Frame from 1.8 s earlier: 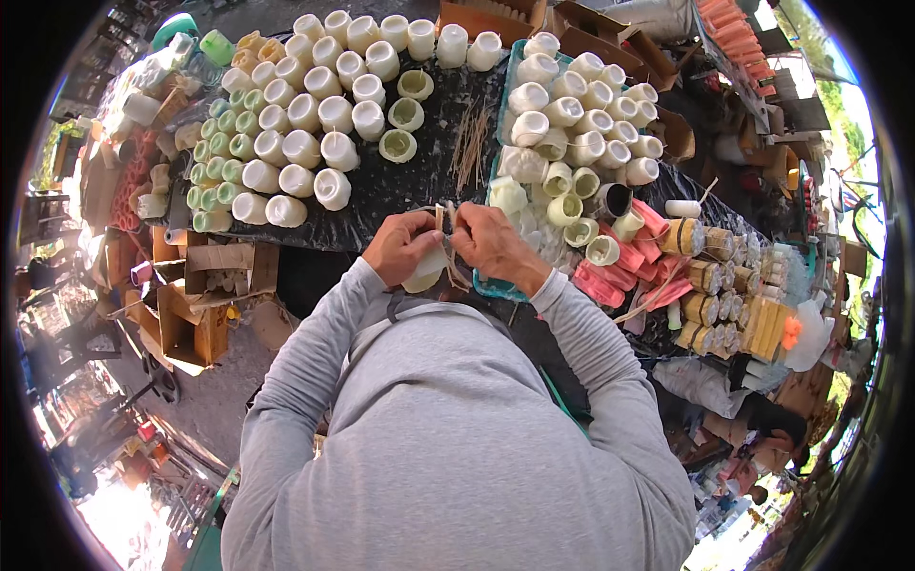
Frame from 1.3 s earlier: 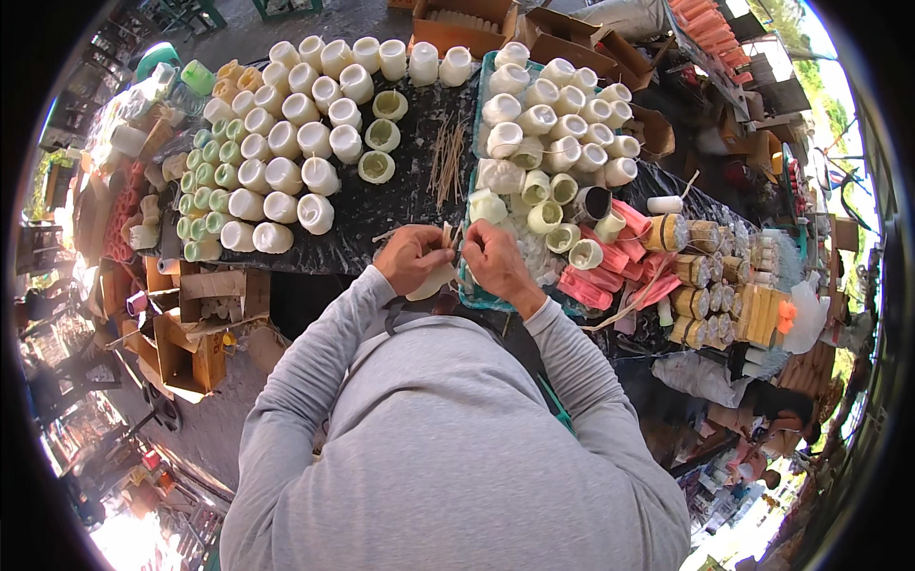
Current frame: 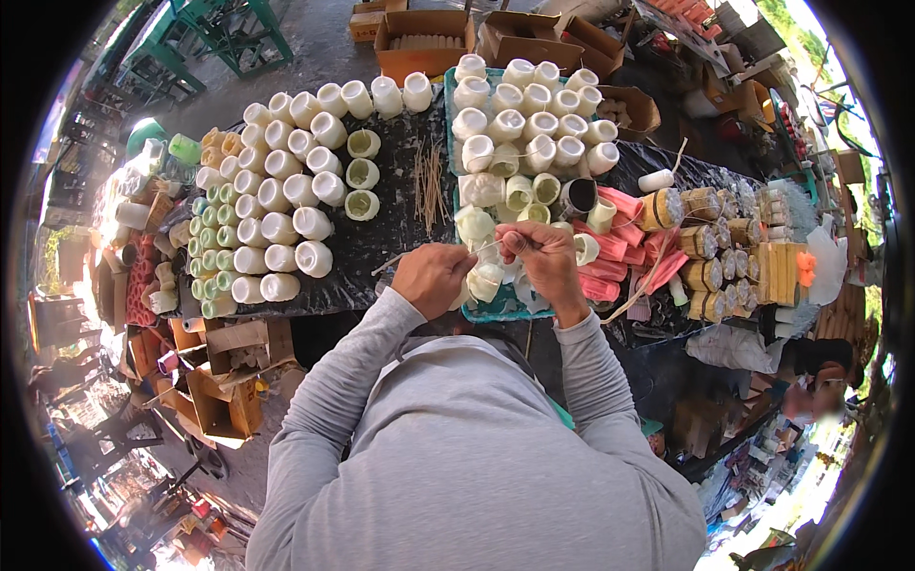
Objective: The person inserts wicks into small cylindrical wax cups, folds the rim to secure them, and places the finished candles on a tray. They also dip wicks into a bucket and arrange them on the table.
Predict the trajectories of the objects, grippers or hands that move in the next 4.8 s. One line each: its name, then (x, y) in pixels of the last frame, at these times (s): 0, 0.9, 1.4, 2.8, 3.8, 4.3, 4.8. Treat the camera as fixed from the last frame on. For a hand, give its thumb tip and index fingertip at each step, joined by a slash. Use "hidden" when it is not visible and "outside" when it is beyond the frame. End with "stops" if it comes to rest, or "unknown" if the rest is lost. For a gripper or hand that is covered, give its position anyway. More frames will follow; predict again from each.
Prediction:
pale green flexible candle mold: (455, 293) (436, 288) (452, 310) (434, 317) (430, 324) (433, 320) (429, 313)
white candle wick: (488, 243) (475, 267) (469, 275) (464, 318) hidden hidden hidden
left hand: (474, 262)/(459, 267) (442, 287)/(452, 262) (470, 338)/(467, 295) (462, 332)/(432, 315) (441, 329)/(421, 323) (442, 322)/(421, 318) (441, 318)/(424, 304)
right hand: (504, 235)/(496, 230) (492, 267)/(482, 261) (474, 333)/(474, 286) (480, 332)/(474, 313) (453, 336)/(451, 331) (452, 335)/(453, 334) (449, 325)/(443, 319)

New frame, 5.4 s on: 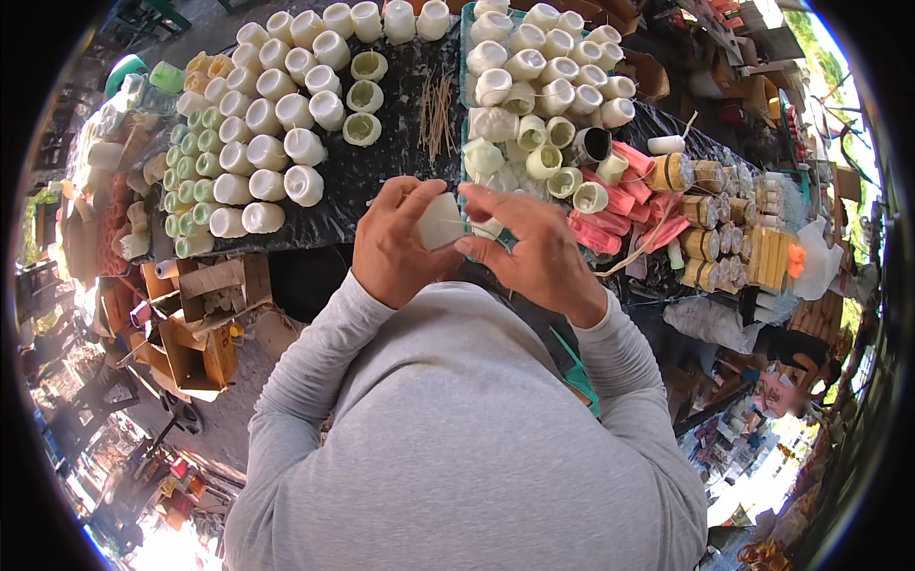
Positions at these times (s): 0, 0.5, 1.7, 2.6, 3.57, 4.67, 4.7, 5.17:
pale green flexible candle mold: (437, 223) (406, 192) (396, 215) (454, 192) (410, 220) (349, 222) (354, 222) (358, 188)
white candle wick: (460, 223) (357, 166) (356, 209) (382, 176) (351, 203) (361, 234) (370, 235) (380, 182)
left hand: (457, 232)/(436, 188) (364, 164)/(414, 163) (385, 206)/(410, 185) (411, 229)/(383, 190) (414, 228)/(399, 194) (342, 222)/(359, 207) (340, 222)/(356, 208) (366, 213)/(361, 203)
right hand: (473, 232)/(476, 204) (425, 226)/(432, 208) (424, 218)/(413, 204) (466, 203)/(456, 168) (475, 254)/(470, 252) (372, 261)/(382, 194) (368, 260)/(378, 194) (359, 213)/(377, 173)

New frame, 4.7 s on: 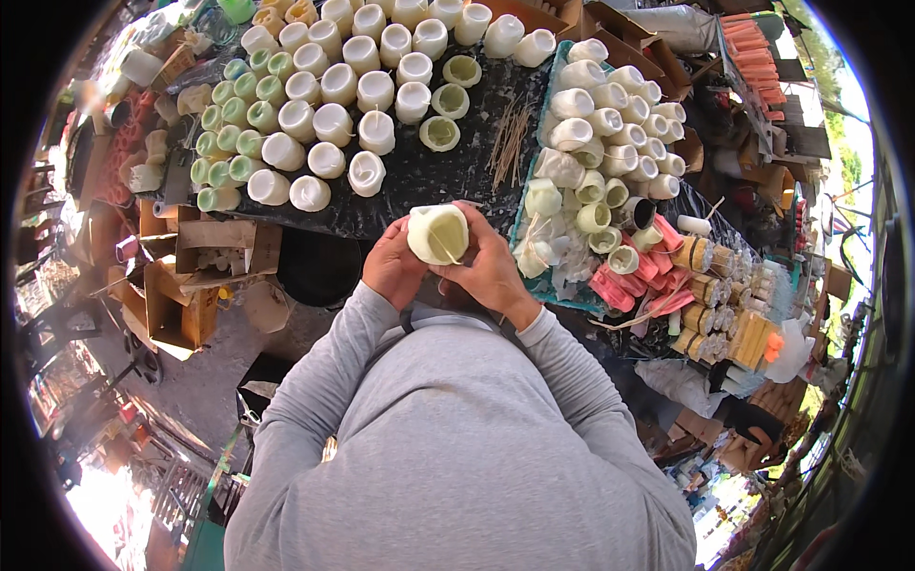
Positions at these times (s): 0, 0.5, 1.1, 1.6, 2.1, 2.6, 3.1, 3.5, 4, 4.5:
pale green flexible candle mold: (437, 234) (432, 193) (422, 171) (427, 162) stops
white candle wick: (446, 250) (455, 193) (424, 175) (426, 166) (426, 166) hidden hidden hidden hidden hidden
white candle wick: hidden hidden hidden (441, 200) (466, 197) (512, 212) (534, 236) (435, 166) (542, 238) (546, 231)
left hand: (405, 222)/(422, 211) (419, 214)/(414, 202) (424, 201)/(408, 176) (422, 209)/(420, 194) (459, 223)/(453, 215) (502, 212)/(505, 215) (504, 221)/(503, 225) (434, 167)/(441, 172) (533, 263)/(528, 260) (541, 266)/(536, 265)
right hand: (434, 272)/(454, 207) (419, 216)/(443, 178) (432, 192)/(443, 159) (463, 188)/(464, 170) (478, 220)/(480, 219) (500, 247)/(501, 245) (527, 234)/(525, 236) (564, 260)/(560, 262) (563, 249)/(552, 247) (584, 251)/(577, 254)

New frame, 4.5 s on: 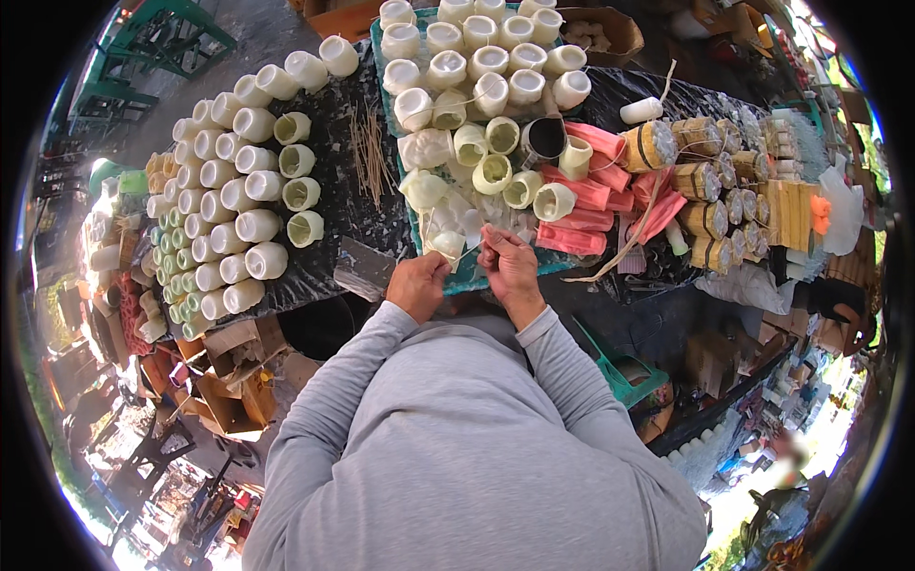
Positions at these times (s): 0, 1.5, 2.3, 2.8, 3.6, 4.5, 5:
pale green flexible candle mold: (423, 188) (393, 255) (371, 315) (344, 316) (343, 342) stops
white candle wick: (425, 233) hidden (404, 252) (392, 260) (423, 326) (418, 313) (420, 312)
left hand: (446, 267)/(442, 267) (416, 280)/(395, 226) (394, 290)/(395, 277) (382, 326)/(365, 278) (382, 352)/(362, 327) (389, 350)/(357, 320) (388, 347)/(354, 319)
right hand: (489, 226)/(486, 233) (493, 182)/(478, 184) (406, 196)/(397, 182) (383, 284)/(383, 281) (364, 334)/(368, 330) (365, 332)/(367, 329) (376, 332)/(372, 333)

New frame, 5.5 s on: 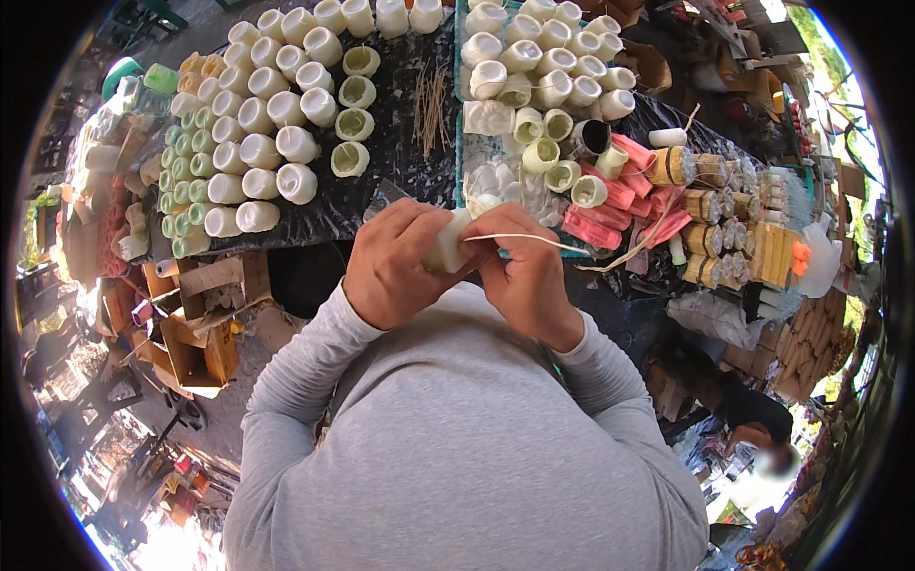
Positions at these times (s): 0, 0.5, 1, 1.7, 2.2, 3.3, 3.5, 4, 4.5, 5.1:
pale green flexible candle mold: (449, 244) (449, 240) (432, 212) (406, 213) (402, 215) (403, 221) (401, 223) (398, 220) (411, 218) (408, 219)
white candle wick: (525, 237) (500, 190) (468, 172) (428, 152) (427, 157) (419, 166) (424, 164) (420, 156) (430, 169) (425, 165)
left hand: (473, 262)/(455, 217) (469, 256)/(448, 219) (419, 217)/(445, 197) (393, 198)/(412, 184) (383, 203)/(410, 184) (383, 209)/(416, 192) (377, 206)/(414, 192) (377, 210)/(412, 183) (410, 218)/(421, 209) (378, 220)/(393, 182)
right hand: (473, 242)/(469, 233) (480, 249)/(480, 218) (452, 238)/(450, 185) (436, 212)/(425, 202) (428, 215)/(422, 198) (418, 223)/(417, 209) (416, 227)/(415, 214) (416, 221)/(414, 205) (427, 228)/(427, 208) (433, 206)/(437, 211)

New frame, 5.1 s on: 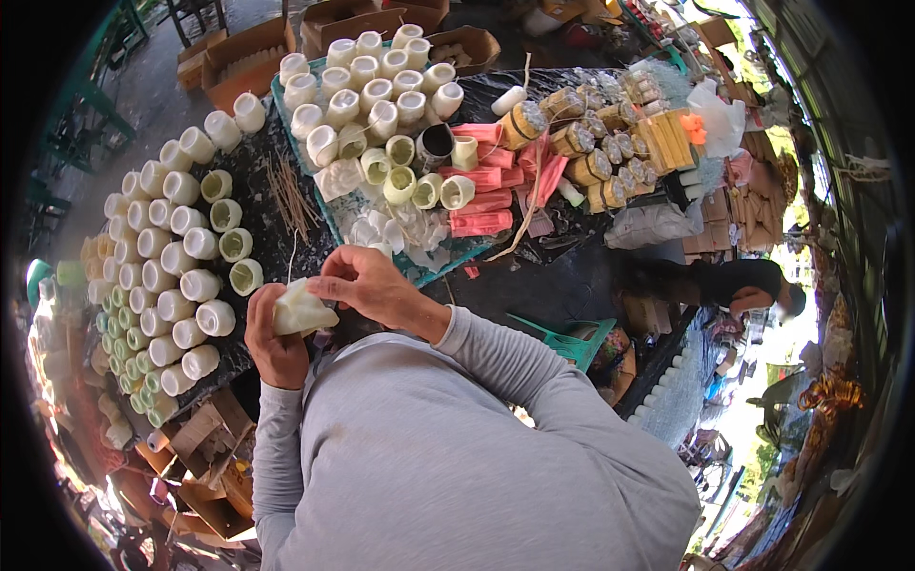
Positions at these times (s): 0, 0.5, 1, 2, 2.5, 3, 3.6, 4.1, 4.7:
pale green flexible candle mold: (303, 308) (337, 317) (300, 320) (316, 359) (324, 344) (301, 333) (299, 320) stops
white candle wick: (293, 257) (305, 255) (320, 253) hidden hidden hidden hidden hidden hidden
left hand: (284, 321)/(276, 284) (364, 348)/(326, 287) (334, 334)/(292, 296) (338, 364)/(295, 337) (343, 358)/(308, 330) (269, 315)/(278, 307) (291, 326)/(295, 300) (294, 320)/(305, 289) (293, 325)/(298, 292)
right hand: (312, 289)/(321, 290) (332, 279)/(329, 284) (316, 309)/(313, 307) (335, 350)/(312, 332) (322, 339)/(319, 326) (329, 359)/(290, 292) (311, 303)/(289, 283) (317, 304)/(307, 310) (315, 311)/(304, 304)

